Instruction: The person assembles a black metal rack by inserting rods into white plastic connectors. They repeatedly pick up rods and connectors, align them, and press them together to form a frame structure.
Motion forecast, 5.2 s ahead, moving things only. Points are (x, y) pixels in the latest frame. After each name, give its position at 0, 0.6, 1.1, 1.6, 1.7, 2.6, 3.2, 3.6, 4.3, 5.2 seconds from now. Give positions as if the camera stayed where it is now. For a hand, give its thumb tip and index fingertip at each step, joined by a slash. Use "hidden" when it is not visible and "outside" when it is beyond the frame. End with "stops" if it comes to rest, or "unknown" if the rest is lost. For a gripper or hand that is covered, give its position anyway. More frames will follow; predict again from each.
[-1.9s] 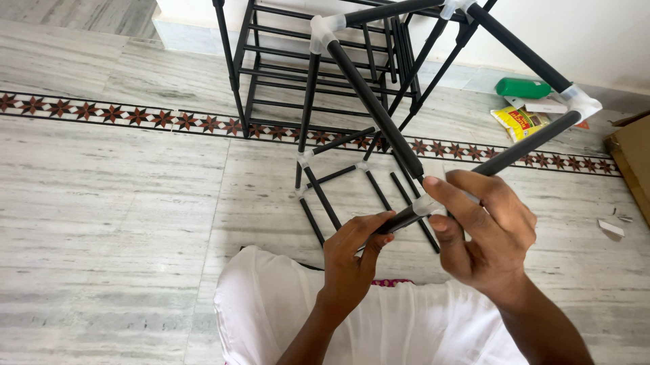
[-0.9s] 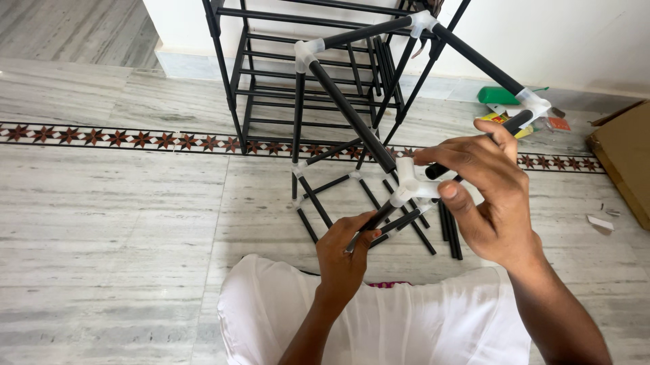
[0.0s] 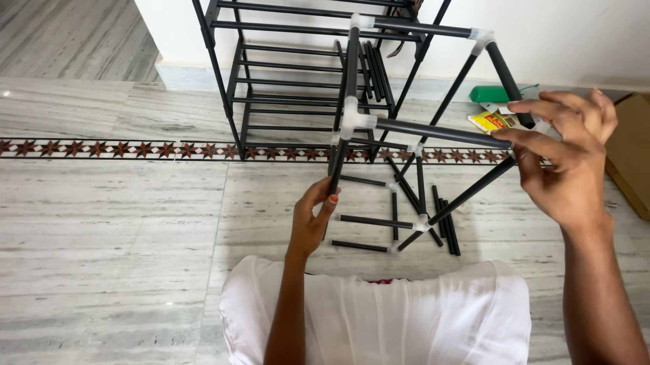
black rod frame with white connectors: (406, 157) (411, 170) (407, 160) (409, 164) (412, 167) (385, 154) (358, 169) (353, 167) (363, 167) (387, 141)
short black rod: (444, 133) (505, 178) (489, 150) (503, 163) (515, 166) (443, 235) (404, 249) stops
short black rod: (510, 84) (514, 92) (500, 83) (507, 89) (508, 92) (480, 94) (462, 120) (448, 122) (443, 125) (350, 98)
short black rod: (421, 27) (409, 44) (396, 41) (405, 43) (406, 45) (392, 46) (387, 46) (398, 47) (405, 43) (487, 72)
short black rod: (352, 63) (353, 91) (348, 92) (350, 91) (348, 90) (325, 58) (296, 82) (298, 65) (299, 60) (433, 18)
white plastic corner connector: (482, 39) (470, 46) (455, 39) (465, 43) (468, 47) (356, 39) (323, 37) (337, 32) (347, 26) (490, 30)
left hand: (337, 197)/(333, 176) (416, 181)/(398, 152) (417, 185)/(398, 163) (408, 174)/(392, 159) (401, 175)/(386, 160) (298, 120)/(312, 117) (404, 243)/(396, 221) (316, 208)/(300, 191) (455, 111)/(447, 98) (410, 108)/(365, 123)
right hand: (518, 149)/(496, 141) (405, 166)/(412, 151) (421, 173)/(401, 183) (429, 167)/(422, 158) (438, 170)/(433, 161) (425, 219)/(424, 210) (393, 224)/(394, 212) (475, 196)/(463, 189) (431, 86)/(441, 50) (436, 128)/(435, 119)

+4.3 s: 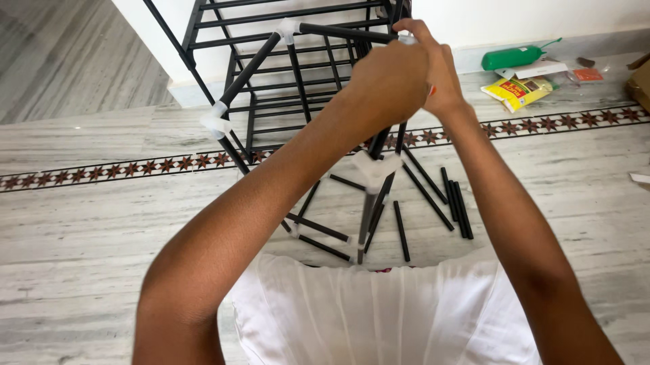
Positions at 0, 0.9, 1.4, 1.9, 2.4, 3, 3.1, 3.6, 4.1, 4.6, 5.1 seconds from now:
black rod frame with white connectors: (325, 157) (337, 131) (341, 119) (334, 134) (310, 140) (294, 142) (296, 140) (328, 140) stops
short black rod: (391, 106) (293, 95) (407, 186) (422, 215) (392, 220) stops
short black rod: (345, 32) (422, 47) (415, 40) (411, 51) (347, 80) (338, 84) (342, 85) (359, 100) (364, 108) (368, 103) (372, 104)
short black rod: (250, 69) (354, 6) (353, 0) (343, 9) (344, 18) (370, 31) (375, 34) (399, 46) (406, 49) (398, 41) (398, 41)
white plastic corner connector: (287, 28) (413, 5) outside (403, 10) (390, 44) (380, 52) (387, 52) (427, 82) (434, 96) (433, 81) (434, 81)
left hand: (414, 88)/(405, 77) (363, 94)/(324, 115) (425, 203)/(419, 181) (386, 171)/(401, 180) (283, 179)/(312, 192) (272, 167)/(296, 174) (272, 169)/(298, 176) (265, 155)/(290, 170) (295, 99)/(295, 105) (310, 105)/(294, 117) (309, 102)/(297, 117)
right hand: (395, 66)/(395, 29) (394, 110)/(395, 100) (409, 218)/(416, 172) (416, 214)/(425, 201) (399, 176)/(406, 162) (308, 113)/(303, 99) (310, 116)/(306, 99) (318, 114)/(313, 99) (312, 124)/(316, 100) (327, 125)/(329, 108) (330, 126)/(344, 108)

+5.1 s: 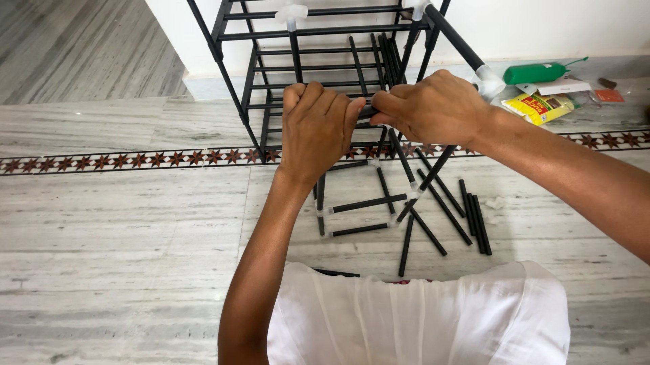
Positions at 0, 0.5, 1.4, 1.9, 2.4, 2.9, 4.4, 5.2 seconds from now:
black rod frame with white connectors: (371, 140) (370, 140) (359, 125) (362, 127) (361, 141) (360, 147) (358, 130) (352, 139)
short black rod: (416, 103) (419, 105) (441, 74) (429, 90) (417, 104) (392, 118) (330, 83) (328, 108)
short black rod: (453, 38) (449, 35) (467, 10) (465, 29) (470, 50) hidden (437, 63) (420, 41)
white plastic corner connector: (489, 82) (487, 78) (517, 50) (500, 73) (496, 81) (497, 99) (412, 113) (403, 106)
left hand: (360, 97)/(343, 113) (363, 110)/(342, 122) (258, 87)/(270, 114) (306, 98)/(293, 89) (383, 202)/(373, 187) (385, 196)/(380, 189) (316, 144)/(311, 112) (364, 117)/(329, 118)
right hand: (375, 124)/(390, 106) (378, 124)/(394, 114) (408, 92)/(429, 84) (470, 97)/(486, 48) (416, 192)/(418, 174) (411, 196)/(407, 186) (429, 168)/(434, 147) (400, 105)/(403, 91)

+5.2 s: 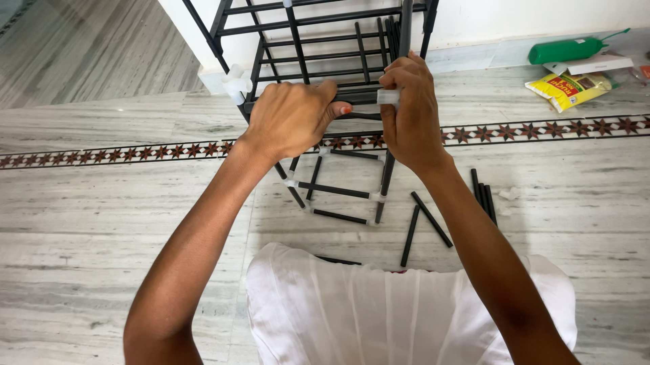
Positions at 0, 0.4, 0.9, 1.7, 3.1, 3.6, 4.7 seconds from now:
black rod frame with white connectors: (340, 132) (336, 134) (331, 133) (334, 128) (307, 167) (298, 164) (309, 160)
short black rod: (315, 101) (317, 122) (304, 97) (341, 183) (383, 263) stops
short black rod: (405, 28) (395, 31) (393, 30) (401, 33) (290, 156) (325, 148) (354, 152)
white plastic corner connector: (391, 96) (392, 99) (393, 94) (397, 79) (192, 172) (230, 165) (240, 156)
left hand: (350, 109)/(317, 111) (344, 105)/(312, 130) (354, 105)/(309, 105) (343, 187)/(335, 185) (209, 212)/(199, 173) (226, 137)/(242, 166) (236, 129)/(245, 158)
right hand: (387, 95)/(387, 82) (385, 92)/(385, 90) (385, 89)/(388, 85) (386, 179)/(405, 146) (428, 180)/(425, 175) (240, 173)/(243, 148) (391, 135)/(388, 102)

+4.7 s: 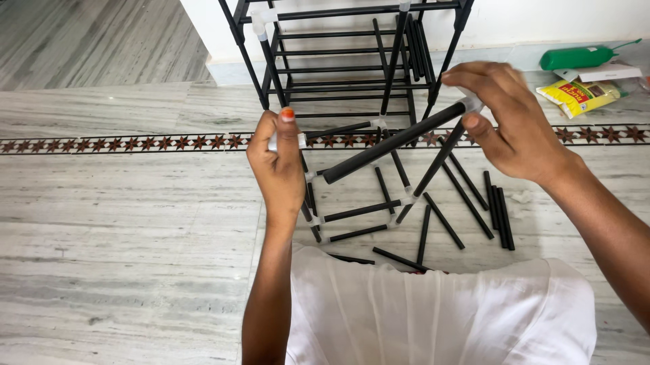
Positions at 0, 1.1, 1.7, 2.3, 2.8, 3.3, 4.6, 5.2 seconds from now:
black rod frame with white connectors: (355, 147) (368, 149) (369, 148) (356, 153) (352, 158) (358, 156) (368, 163) (368, 163)
short black rod: (394, 143) (410, 123) (384, 123) (388, 154) (381, 167) (382, 180) (466, 207) (449, 239)
white plastic corner connector: (285, 141) (294, 133) (289, 141) (293, 164) (285, 183) (287, 179) (316, 135) (316, 135)
left hand: (287, 112)/(291, 143) (438, 156)/(420, 112) (390, 126)/(374, 132) (376, 154)/(386, 182) (377, 169)/(369, 198) (347, 205)/(362, 208) (414, 235)/(407, 237) (390, 239)/(379, 225)
right hand: (451, 123)/(447, 89) (505, 81)/(475, 84) (481, 81)/(449, 89) (471, 92)/(438, 100) (462, 107)/(430, 113) (486, 89)/(453, 92) (451, 210)/(452, 216) (441, 245)/(440, 240)

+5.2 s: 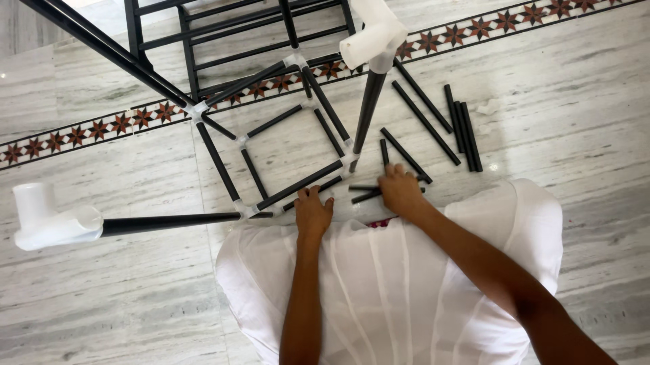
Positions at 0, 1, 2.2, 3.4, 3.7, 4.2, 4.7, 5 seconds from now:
black rod frame with white connectors: (279, 132) (279, 132) (276, 124) (280, 126) (280, 127) (278, 125) (267, 124) (270, 125)
white plastic corner connector: (51, 223) (51, 223) outside (158, 174) (128, 191) (129, 203) (159, 198) (155, 192)
left hand: (332, 200)/(318, 186) (106, 290)/(103, 233) (228, 214)/(253, 195) (230, 208)/(255, 189) (229, 207)/(254, 190) (229, 210)/(255, 189) (228, 214)/(253, 196) (228, 214)/(252, 204)
right hand: (386, 192)/(384, 186) (119, 224)/(79, 210) outside (163, 201)/(142, 167) (131, 210)/(107, 190) (133, 204)/(107, 201) (148, 208)/(143, 196) (142, 203)/(143, 198)

